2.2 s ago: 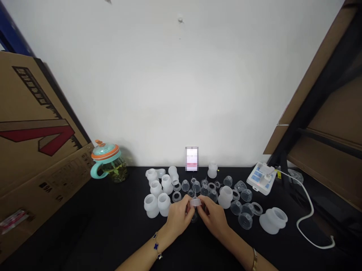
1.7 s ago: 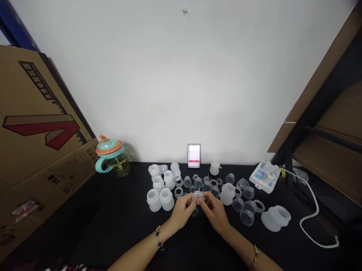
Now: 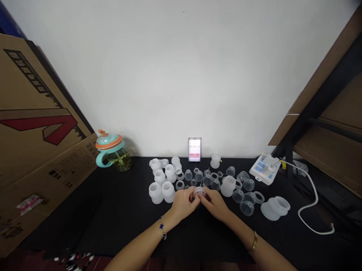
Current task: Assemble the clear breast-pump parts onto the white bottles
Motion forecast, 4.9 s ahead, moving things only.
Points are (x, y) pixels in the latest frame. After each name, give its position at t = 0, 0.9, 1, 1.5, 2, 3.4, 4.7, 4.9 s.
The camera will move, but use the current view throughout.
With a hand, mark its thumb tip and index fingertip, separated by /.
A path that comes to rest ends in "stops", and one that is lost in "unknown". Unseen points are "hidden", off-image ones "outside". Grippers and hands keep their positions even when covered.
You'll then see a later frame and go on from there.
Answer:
left hand: (196, 195)/(192, 201) (197, 195)/(194, 201) (196, 195)/(194, 200) (196, 195)/(193, 201) (197, 194)/(194, 202) (198, 189)/(199, 185) stops
right hand: (198, 195)/(204, 201) (199, 195)/(201, 199) (199, 194)/(201, 199) (199, 195)/(201, 199) (200, 194)/(204, 200) (201, 191)/(200, 183) (201, 190)/(197, 189) (201, 190)/(197, 190)

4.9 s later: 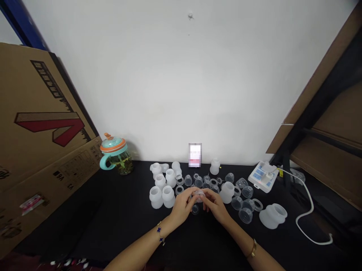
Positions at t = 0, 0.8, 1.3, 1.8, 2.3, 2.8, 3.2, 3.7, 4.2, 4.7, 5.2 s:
translucent plastic collar with clear insert: (199, 194) (200, 198) (200, 201) (198, 202) (198, 198) (198, 199) (198, 198) (198, 196) (198, 195) (199, 196) (199, 198)
left hand: (198, 195)/(200, 191) (199, 195)/(199, 195) (200, 198)/(198, 199) (199, 198)/(197, 199) (198, 195)/(197, 196) (198, 196)/(197, 197) (198, 197)/(196, 199) (197, 197)/(197, 192) (196, 195)/(195, 195) (197, 198)/(191, 206) (197, 203)/(193, 211)
right hand: (201, 196)/(196, 196) (200, 196)/(198, 194) (200, 197)/(198, 198) (199, 197)/(197, 198) (200, 197)/(196, 194) (200, 197)/(196, 195) (199, 197)/(196, 195) (199, 197)/(197, 194) (198, 197)/(196, 200) (198, 198)/(198, 204) (199, 202)/(202, 210)

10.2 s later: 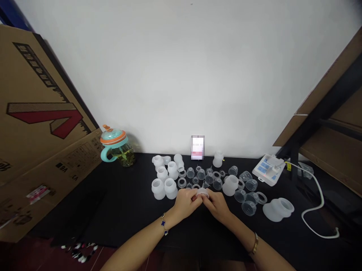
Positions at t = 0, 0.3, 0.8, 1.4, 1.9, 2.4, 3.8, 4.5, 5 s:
translucent plastic collar with clear insert: (203, 193) (203, 193) (203, 193) (202, 191) (202, 190) (200, 189) (200, 187) stops
left hand: (199, 194)/(196, 204) (198, 194)/(196, 204) (199, 194)/(195, 204) (199, 191)/(195, 199) (197, 191)/(193, 199) (196, 192)/(192, 199) (199, 190)/(197, 195) (199, 187)/(198, 190) (200, 189)/(199, 191)
right hand: (202, 194)/(206, 202) (202, 194)/(206, 202) (202, 194)/(205, 203) (203, 190)/(203, 199) (203, 190)/(204, 201) (202, 191)/(200, 186) (202, 190)/(201, 186) (201, 189)/(200, 190) (201, 189)/(201, 190)

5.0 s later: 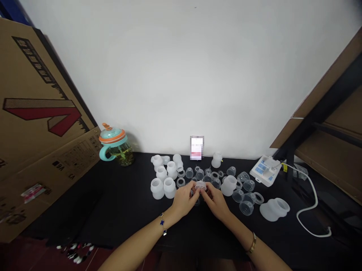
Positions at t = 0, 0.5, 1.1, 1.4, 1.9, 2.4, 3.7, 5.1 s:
right hand: (200, 189)/(200, 190) (201, 189)/(201, 193) (201, 189)/(202, 194) (200, 189)/(202, 195) (201, 189)/(203, 196) stops

